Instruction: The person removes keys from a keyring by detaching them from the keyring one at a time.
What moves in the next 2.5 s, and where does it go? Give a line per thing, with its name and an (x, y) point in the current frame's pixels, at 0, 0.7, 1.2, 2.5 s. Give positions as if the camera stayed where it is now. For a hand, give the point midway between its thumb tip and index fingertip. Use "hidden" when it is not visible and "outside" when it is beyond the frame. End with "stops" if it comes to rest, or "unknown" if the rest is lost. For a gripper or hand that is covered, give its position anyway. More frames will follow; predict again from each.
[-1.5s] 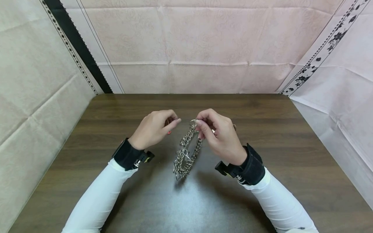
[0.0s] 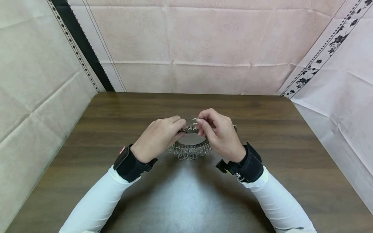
left hand: (184, 133) (185, 139) (186, 152) unknown
right hand: (196, 122) (198, 130) (202, 146) unknown

